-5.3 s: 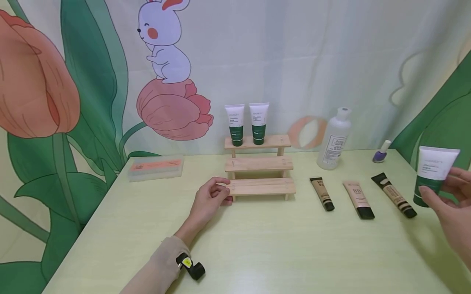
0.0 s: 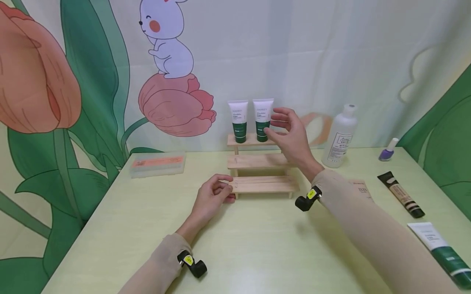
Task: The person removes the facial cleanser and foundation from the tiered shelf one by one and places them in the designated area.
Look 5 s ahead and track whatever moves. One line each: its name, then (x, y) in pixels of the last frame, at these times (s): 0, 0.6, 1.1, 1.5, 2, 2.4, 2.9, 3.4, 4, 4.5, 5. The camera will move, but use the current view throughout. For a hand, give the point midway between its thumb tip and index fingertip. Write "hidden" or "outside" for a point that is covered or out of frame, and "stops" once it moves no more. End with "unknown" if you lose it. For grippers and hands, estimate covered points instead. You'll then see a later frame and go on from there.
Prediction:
white and green cleanser tube: (263, 120) (263, 120) (267, 121) (278, 118) (305, 112) (325, 113) (351, 116) (379, 137) (395, 174) (403, 208) (397, 234)
right hand: (267, 122) (262, 124) (265, 123) (276, 121) (299, 116) (318, 115) (341, 120) (366, 140) (380, 175) (386, 204) (383, 221)

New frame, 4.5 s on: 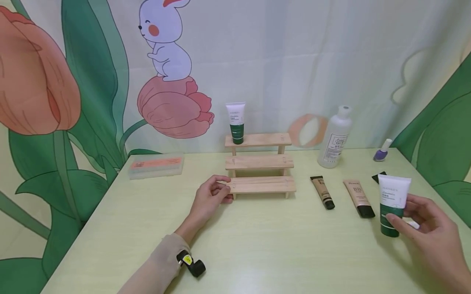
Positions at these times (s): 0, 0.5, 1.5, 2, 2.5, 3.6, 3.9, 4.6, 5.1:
white and green cleanser tube: (393, 205) (388, 230) (384, 243) (389, 243) (384, 237) stops
right hand: (380, 203) (376, 220) (376, 232) (381, 234) (386, 227) (303, 146) (278, 132) (247, 124) (240, 124)

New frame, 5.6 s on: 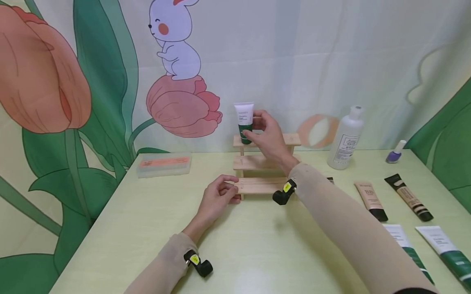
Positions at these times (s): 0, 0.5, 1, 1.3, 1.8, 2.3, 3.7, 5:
white and green cleanser tube: (245, 123) (251, 119) (268, 113) (278, 113) (313, 114) (353, 122) (366, 220) (348, 243)
right hand: (245, 126) (250, 122) (265, 117) (275, 117) (305, 119) (342, 125) (354, 211) (338, 229)

